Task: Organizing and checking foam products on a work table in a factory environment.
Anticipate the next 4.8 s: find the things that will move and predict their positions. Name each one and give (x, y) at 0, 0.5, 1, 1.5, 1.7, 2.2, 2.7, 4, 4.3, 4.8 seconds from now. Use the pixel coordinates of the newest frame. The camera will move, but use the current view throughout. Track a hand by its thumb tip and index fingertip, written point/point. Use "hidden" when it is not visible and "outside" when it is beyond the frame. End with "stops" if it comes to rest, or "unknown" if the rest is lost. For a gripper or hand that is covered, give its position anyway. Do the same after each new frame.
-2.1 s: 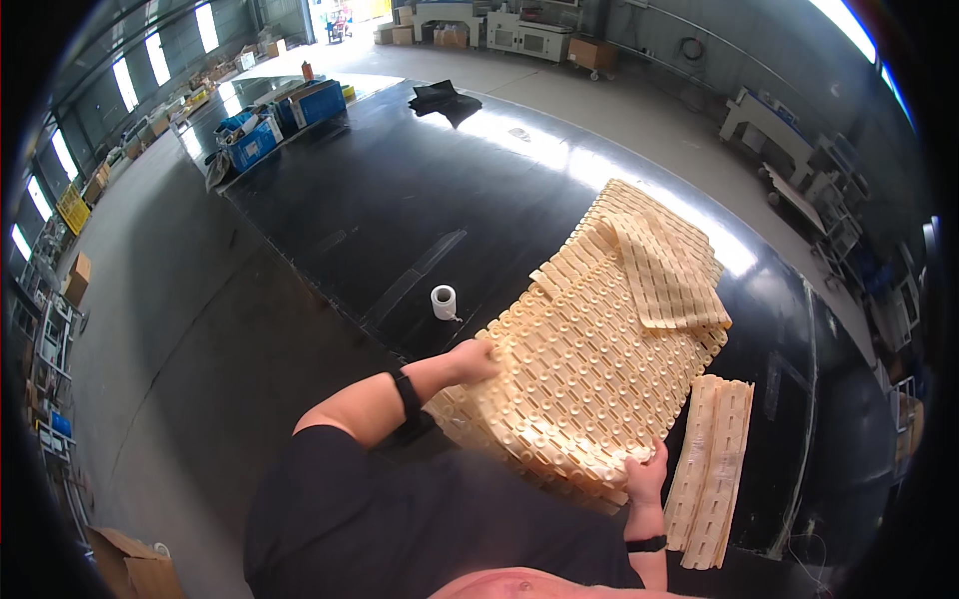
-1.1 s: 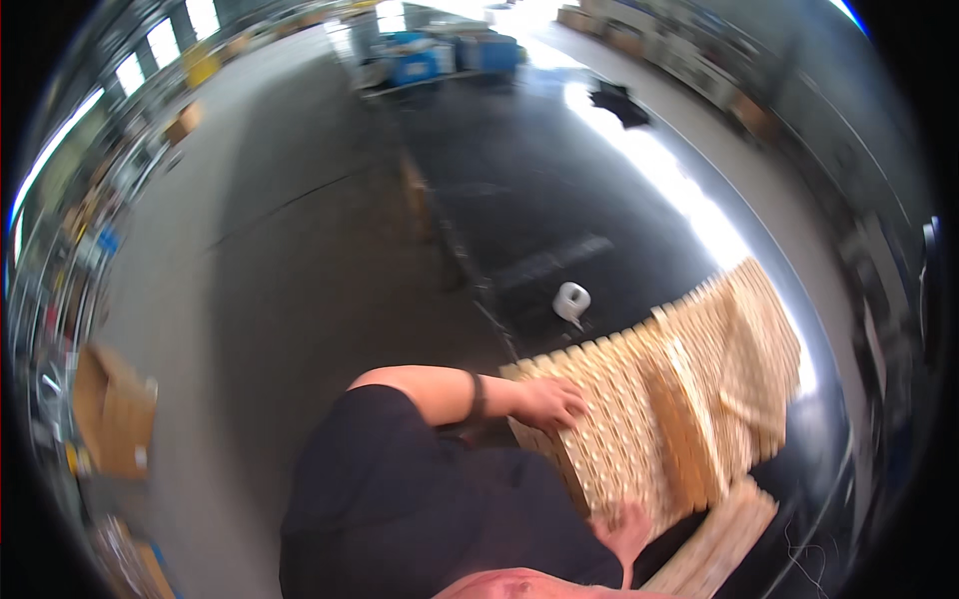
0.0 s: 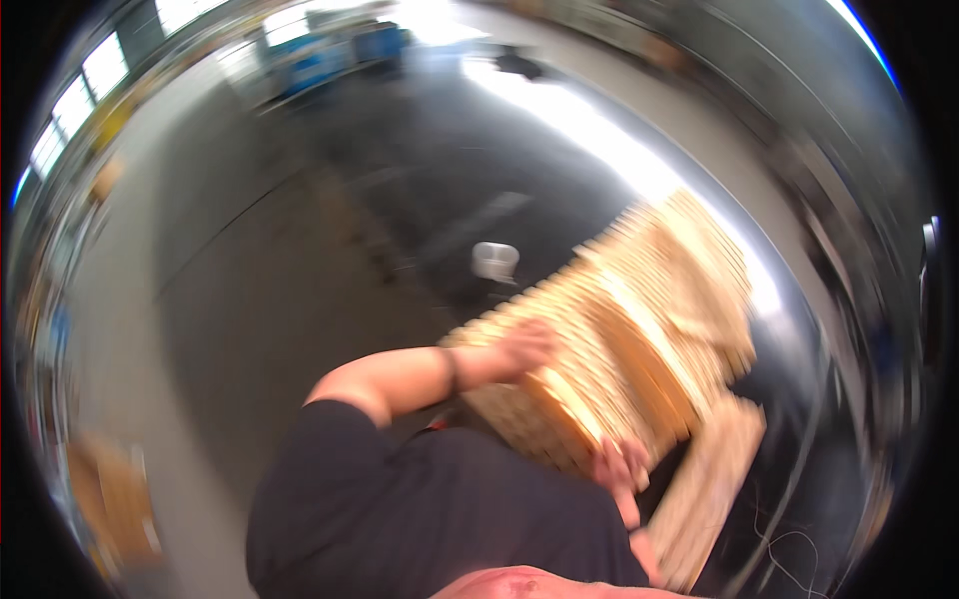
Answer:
beige perforated foam sheet: (629, 344) (645, 368) (645, 358) (651, 353) (655, 346) (669, 330) (624, 361) (611, 371) (607, 368) (608, 356)
left hand: (538, 372)/(545, 367) (522, 344)/(530, 330) (544, 366)/(549, 351) (571, 342)/(572, 334) (583, 340)/(586, 331) (597, 338)/(616, 326) (533, 420)/(555, 381) (530, 413)/(563, 375) (555, 368)/(598, 346) (564, 332)/(600, 337)
right hand: (597, 452)/(603, 442) (593, 432)/(600, 423) (599, 444)/(612, 438) (625, 425)/(632, 422) (638, 403)/(650, 396) (643, 383)/(649, 386) (588, 439)/(601, 428) (564, 450)/(584, 425) (563, 447)/(575, 420) (567, 448)/(580, 418)

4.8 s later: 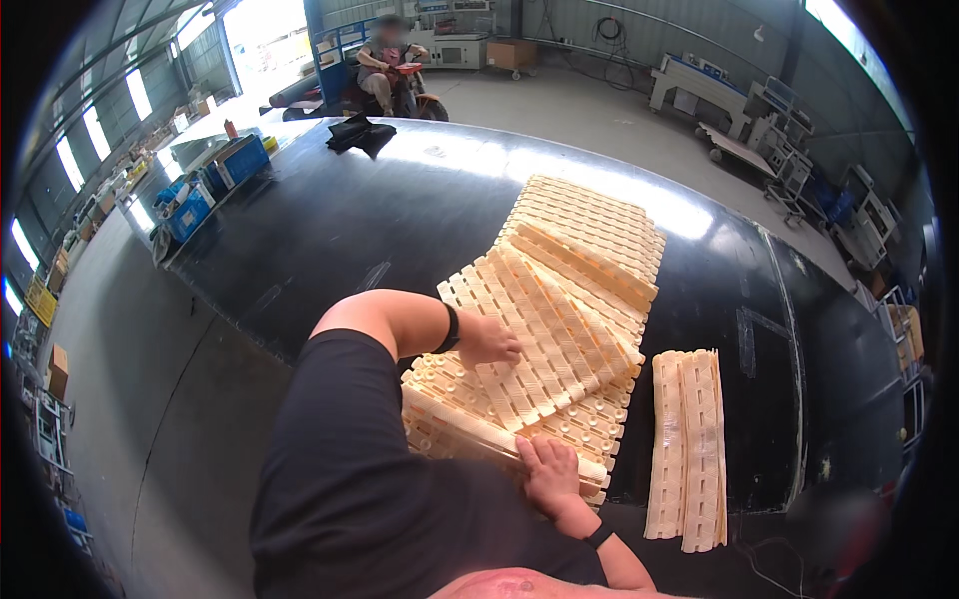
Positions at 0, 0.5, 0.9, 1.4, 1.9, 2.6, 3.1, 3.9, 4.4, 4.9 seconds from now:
beige perforated foam sheet: (524, 374) (527, 369) (542, 356) (533, 366) (539, 366) (563, 326) (541, 374) (556, 355) (559, 347) (532, 402)
left hand: (475, 371)/(511, 360) (574, 277)/(565, 281) (480, 406)/(498, 372) (437, 394)/(425, 364) (471, 454)/(484, 414) (495, 357)/(470, 297) (427, 358)/(434, 343) (535, 378)/(536, 339) (523, 363)/(543, 342) (509, 452)/(519, 407)
right hand: (527, 472)/(522, 442) (529, 472)/(523, 441) (525, 465)/(532, 427) (567, 478)/(593, 441) (592, 454)/(618, 436) (626, 390)/(645, 379) (589, 473)/(622, 438) (643, 400)/(648, 393) (647, 388)/(640, 386) (614, 439)/(636, 426)

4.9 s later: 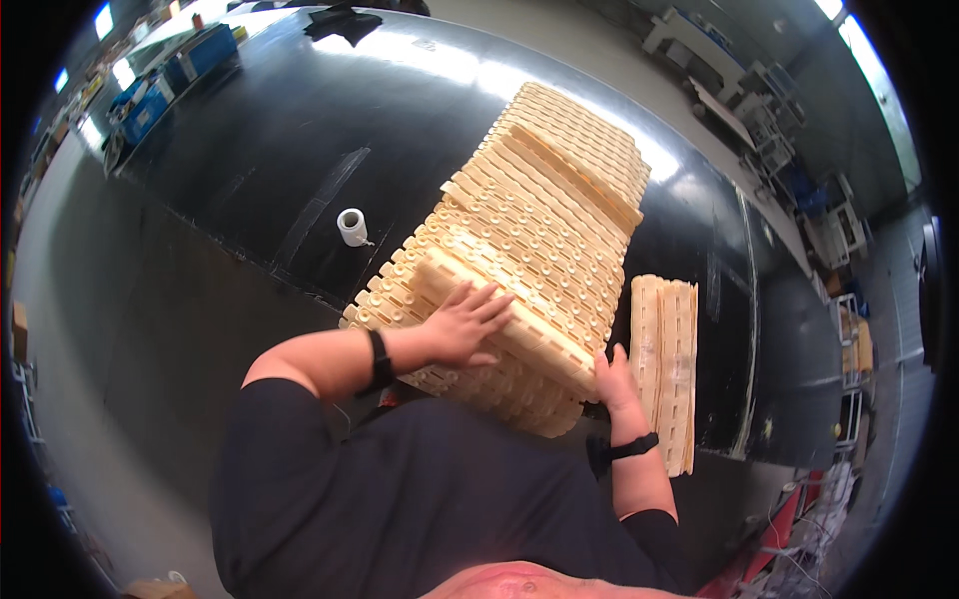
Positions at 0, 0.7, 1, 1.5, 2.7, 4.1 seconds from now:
beige perforated foam sheet: (517, 307) (509, 327) (508, 332) (511, 318) (516, 325) (514, 337)
small roll of stretch film: (352, 228) (352, 228) (352, 228) (353, 229) (512, 247) (524, 259)
left hand: (495, 358)/(507, 310) (487, 314)/(497, 301) (467, 337)/(481, 315) (342, 221)/(353, 215) (495, 237)/(489, 223) (492, 296)/(502, 307)
right hand: (593, 354)/(612, 344) (558, 361)/(552, 315) (529, 378)/(534, 316) (509, 322)/(531, 291) (517, 317)/(521, 314) (514, 374)/(519, 356)

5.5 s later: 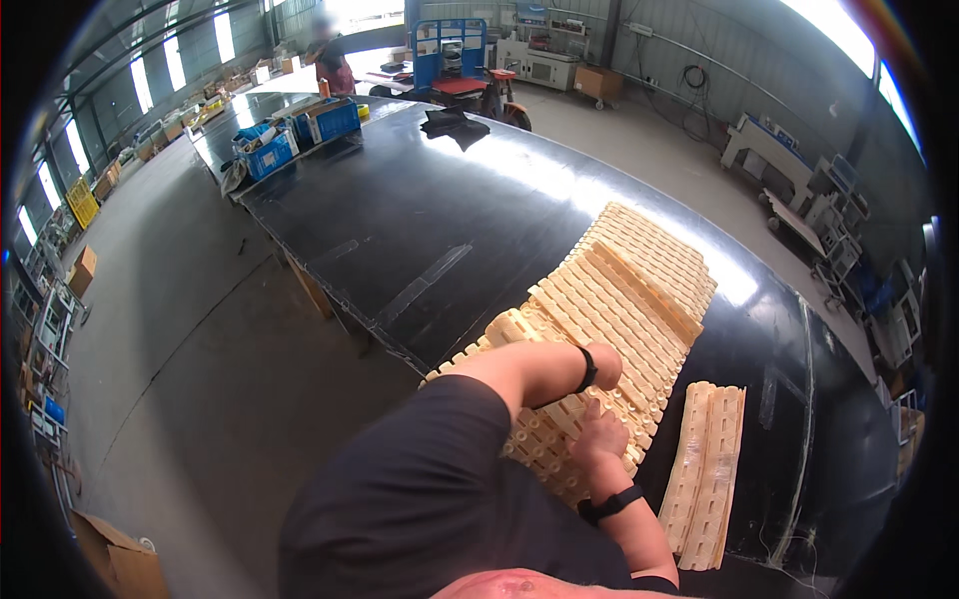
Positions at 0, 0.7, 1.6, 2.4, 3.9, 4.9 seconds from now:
beige perforated foam sheet: (566, 397) (575, 383) (559, 402) (572, 390) (590, 383) (585, 370)
small roll of stretch film: hidden hidden hidden (537, 409) (554, 391) (553, 416)
left hand: (604, 381)/(603, 377) (561, 412)/(588, 373) (527, 426)/(557, 389) (539, 425)/(550, 365) (567, 405)/(557, 370) (570, 405)/(563, 395)
right hand: (569, 441)/(598, 401) (570, 435)/(606, 397) (572, 446)/(587, 412) (591, 428)/(620, 390) (603, 417)/(631, 385) (566, 377)/(593, 357)

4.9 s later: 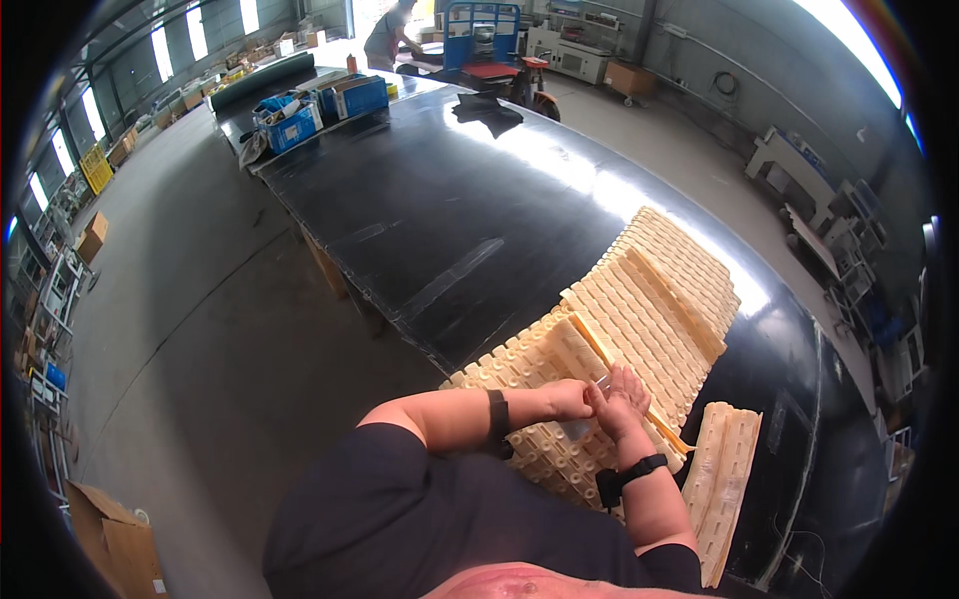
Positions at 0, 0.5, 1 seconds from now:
small roll of stretch film: (577, 427) (591, 407) (573, 424)
left hand: (596, 418)/(589, 405) (609, 397)/(604, 396) (590, 410)/(585, 413)

